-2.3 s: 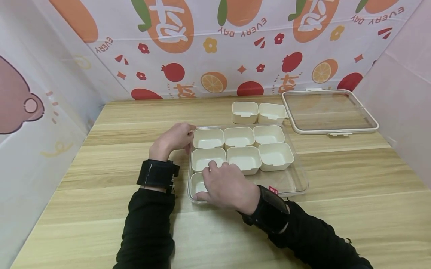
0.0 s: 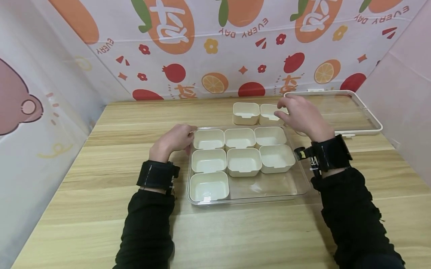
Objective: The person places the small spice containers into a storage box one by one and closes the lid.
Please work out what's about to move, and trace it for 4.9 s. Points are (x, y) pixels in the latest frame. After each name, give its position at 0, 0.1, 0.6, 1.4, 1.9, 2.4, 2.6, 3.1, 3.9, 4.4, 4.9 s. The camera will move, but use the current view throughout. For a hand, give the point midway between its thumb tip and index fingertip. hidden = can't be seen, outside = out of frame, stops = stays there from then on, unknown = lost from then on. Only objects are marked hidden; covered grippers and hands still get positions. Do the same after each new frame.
small cream spice container: (271, 114) (271, 114) (271, 114) (272, 114) (273, 113) (276, 112) (278, 109) (284, 102) (281, 101) (280, 107) (275, 116)
right hand: (266, 111) (268, 112) (273, 113) (274, 120) (273, 121) (278, 116) (280, 113) (286, 106) (286, 106) (286, 115) (283, 124)

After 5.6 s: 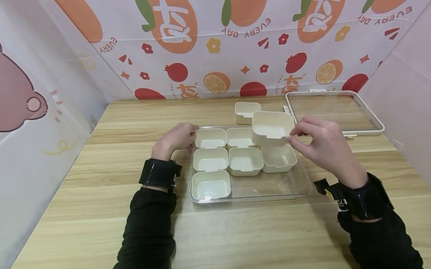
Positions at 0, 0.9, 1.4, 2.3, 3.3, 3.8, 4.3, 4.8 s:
small cream spice container: (273, 129) (259, 161) (256, 172) (249, 179) (247, 183) stops
right hand: (280, 138) (268, 169) (264, 178) (256, 186) (260, 190) (260, 190) unknown

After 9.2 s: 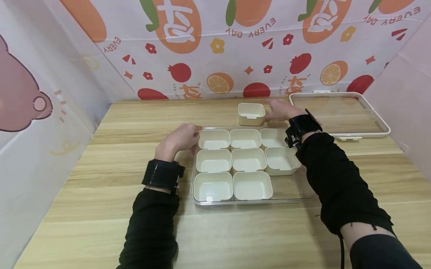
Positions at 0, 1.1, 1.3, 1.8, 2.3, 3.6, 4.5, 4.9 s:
small cream spice container: (251, 114) (250, 115) (250, 115) (252, 107) (258, 100) (276, 103) (282, 128) (285, 137)
right hand: (253, 110) (246, 114) (247, 117) (248, 106) (255, 100) (273, 107) (281, 130) (285, 138)

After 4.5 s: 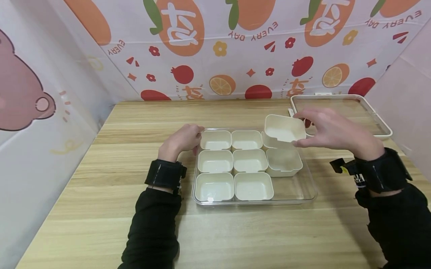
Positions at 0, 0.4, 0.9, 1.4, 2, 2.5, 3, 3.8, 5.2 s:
small cream spice container: (284, 132) (287, 139) (291, 154) (295, 170) (292, 184) (292, 185) stops
right hand: (283, 133) (286, 141) (289, 153) (294, 169) (290, 185) (290, 186) (286, 183) (286, 134) unknown

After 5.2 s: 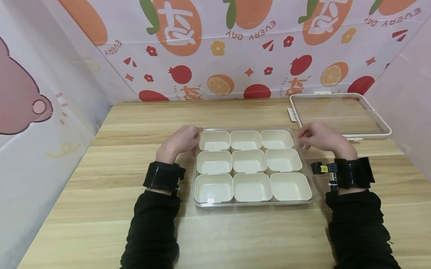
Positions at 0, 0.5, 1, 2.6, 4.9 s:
clear lid with cream rim: (339, 115) (339, 115) (339, 116) (338, 113) (348, 75)
left hand: (190, 133) (191, 130) (192, 132) (191, 133) (201, 109)

